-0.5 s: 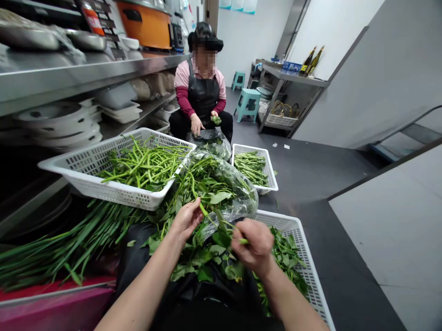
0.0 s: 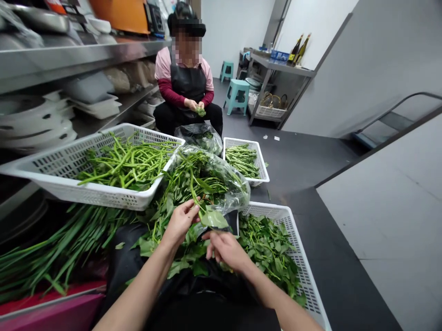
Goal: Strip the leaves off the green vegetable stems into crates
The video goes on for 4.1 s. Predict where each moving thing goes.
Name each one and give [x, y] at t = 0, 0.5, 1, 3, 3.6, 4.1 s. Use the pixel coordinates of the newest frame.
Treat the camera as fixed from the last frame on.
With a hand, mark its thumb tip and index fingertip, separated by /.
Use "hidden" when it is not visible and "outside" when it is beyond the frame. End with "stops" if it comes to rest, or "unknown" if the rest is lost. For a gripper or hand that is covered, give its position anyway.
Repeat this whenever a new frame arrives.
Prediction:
leafy green vegetable stem: [194, 195] [200, 210] [192, 229] hidden hidden hidden
left hand: [207, 206]/[205, 201] [206, 223]/[207, 214] [197, 241]/[188, 221] [161, 188]/[162, 189] [194, 192]/[196, 191] [199, 194]/[197, 197]
right hand: [209, 234]/[205, 250] [206, 218]/[206, 219] [188, 211]/[186, 222] [196, 255]/[193, 256] [223, 190]/[221, 192] [198, 206]/[199, 210]

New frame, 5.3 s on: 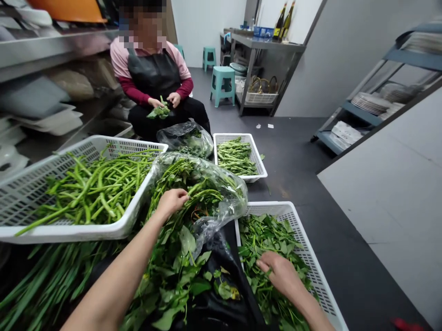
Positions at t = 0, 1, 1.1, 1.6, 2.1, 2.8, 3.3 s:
leafy green vegetable stem: hidden [146, 236] [135, 240] [158, 253] [191, 251] [179, 266] [115, 271]
left hand: [187, 196]/[188, 198] [148, 246]/[155, 236] [141, 248]/[154, 235] [169, 262]/[176, 236] [180, 277]/[179, 264] [174, 292]/[174, 278] [101, 320]/[109, 306]
right hand: [261, 262]/[261, 271] [183, 236]/[186, 246] [207, 224]/[210, 232] [192, 298]/[191, 283] [156, 294]/[154, 261] [158, 264]/[160, 281] [177, 223]/[187, 234]

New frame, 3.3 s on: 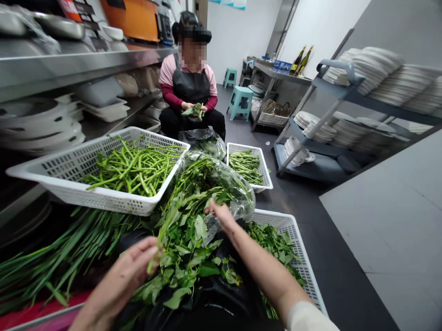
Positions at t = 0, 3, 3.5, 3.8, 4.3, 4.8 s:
leafy green vegetable stem: hidden hidden hidden [223, 211] [219, 221] [219, 215]

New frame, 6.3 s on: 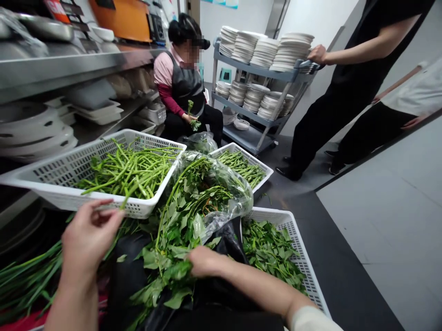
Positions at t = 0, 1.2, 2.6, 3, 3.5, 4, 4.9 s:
leafy green vegetable stem: hidden [161, 163] [193, 186] [187, 198] [196, 202] [212, 217] [187, 249]
left hand: [126, 211]/[115, 201] [165, 151]/[163, 149] [193, 168]/[192, 167] [185, 182]/[185, 180] [197, 193]/[196, 193] [200, 220]/[199, 217] unknown

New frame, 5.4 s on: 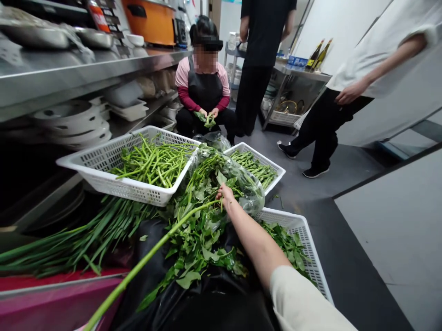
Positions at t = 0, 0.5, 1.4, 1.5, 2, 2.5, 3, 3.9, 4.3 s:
leafy green vegetable stem: [153, 250] [108, 166] hidden hidden hidden hidden hidden hidden hidden
leafy green vegetable stem: hidden hidden [206, 197] [206, 194] [204, 208] [204, 200] [191, 198] [219, 209] [220, 218]
right hand: [218, 182]/[215, 185] [199, 263]/[202, 247] [202, 184]/[205, 189] [199, 185]/[205, 193] [205, 220]/[210, 221] [210, 218]/[216, 220] [236, 202]/[239, 203] [227, 238]/[226, 238] [215, 222]/[217, 227]

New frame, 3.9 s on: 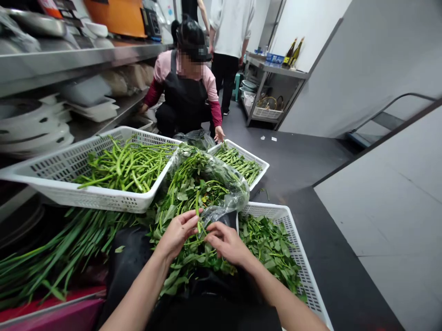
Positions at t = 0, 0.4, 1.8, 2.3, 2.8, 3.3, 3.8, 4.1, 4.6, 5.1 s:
leafy green vegetable stem: [198, 210] [200, 219] hidden hidden hidden hidden hidden hidden hidden hidden
leafy green vegetable stem: hidden hidden hidden [164, 192] [172, 191] [181, 189] [180, 188] [186, 196] [200, 215] [189, 222]
left hand: [204, 216]/[205, 212] [199, 229]/[191, 226] [179, 178]/[180, 182] [165, 140]/[166, 144] [170, 152]/[171, 153] [183, 168]/[182, 170] [186, 194]/[190, 192] [193, 197]/[194, 195] [196, 244]/[191, 251] [186, 251]/[180, 270]
right hand: [207, 238]/[207, 238] [194, 223]/[198, 228] unknown

